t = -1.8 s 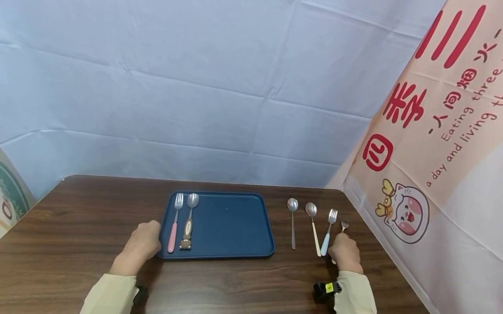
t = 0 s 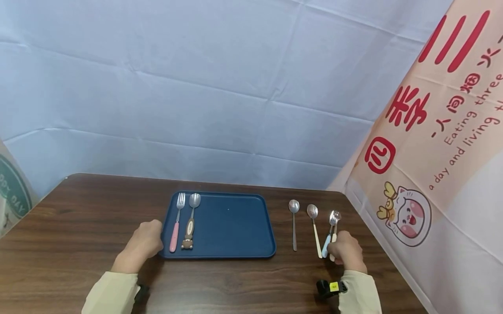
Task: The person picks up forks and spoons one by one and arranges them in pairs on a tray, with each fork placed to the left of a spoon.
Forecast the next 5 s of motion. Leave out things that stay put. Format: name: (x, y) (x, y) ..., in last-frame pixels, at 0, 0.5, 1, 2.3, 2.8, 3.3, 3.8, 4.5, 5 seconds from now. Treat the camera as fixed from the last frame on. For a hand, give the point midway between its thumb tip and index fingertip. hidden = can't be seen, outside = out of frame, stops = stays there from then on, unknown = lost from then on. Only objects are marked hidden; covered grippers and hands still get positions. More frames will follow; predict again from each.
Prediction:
fork with pale yellow handle: (334, 235) (316, 233) (298, 228) (259, 223) (245, 220) (232, 221) (221, 221) (213, 224) (212, 223)
right hand: (339, 249) (323, 247) (305, 241) (266, 235) (252, 234) (240, 237) (225, 236) (218, 234) (217, 234)

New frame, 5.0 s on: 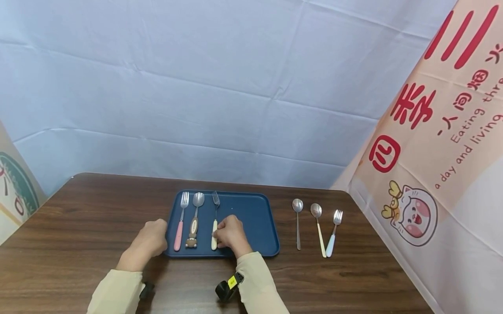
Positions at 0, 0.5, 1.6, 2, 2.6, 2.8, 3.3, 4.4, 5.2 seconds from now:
right hand: (220, 233) (222, 233) (227, 233) (231, 232) (254, 226) (262, 225) (281, 225) (304, 232) (307, 233)

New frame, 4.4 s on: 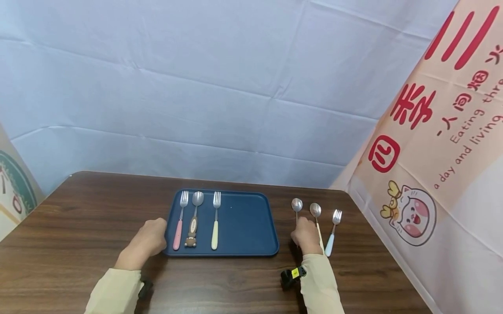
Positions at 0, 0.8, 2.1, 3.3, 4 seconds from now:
plain steel spoon: (297, 220) (298, 223) (299, 224) (297, 219) (278, 218)
right hand: (303, 232) (307, 233) (308, 232) (305, 229) (285, 230)

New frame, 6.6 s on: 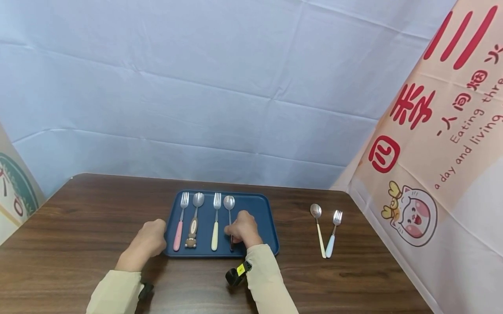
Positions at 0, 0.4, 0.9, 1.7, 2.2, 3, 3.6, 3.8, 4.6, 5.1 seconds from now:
right hand: (236, 232) (236, 230) (235, 230) (234, 232) (234, 233) (242, 229) (263, 226) (268, 224) (286, 228) (302, 229)

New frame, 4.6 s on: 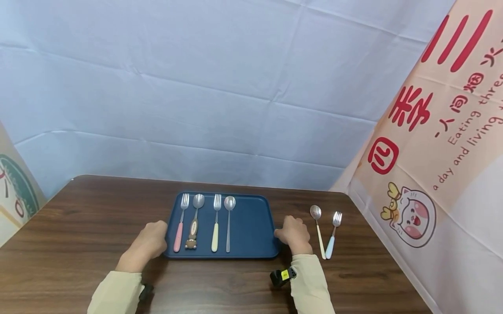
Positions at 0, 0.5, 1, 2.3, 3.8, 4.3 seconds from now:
right hand: (286, 229) (302, 231) (316, 231) (336, 240) (340, 242) (336, 241)

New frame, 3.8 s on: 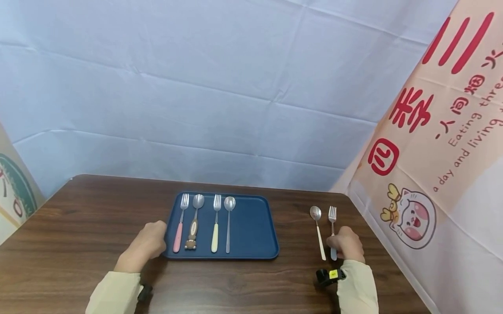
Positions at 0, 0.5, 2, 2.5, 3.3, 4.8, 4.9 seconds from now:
fork with light blue handle: (333, 233) (328, 232) (284, 224) (275, 223) (259, 224) (247, 224) (247, 224)
right hand: (340, 243) (335, 242) (293, 235) (283, 234) (268, 234) (254, 236) (254, 236)

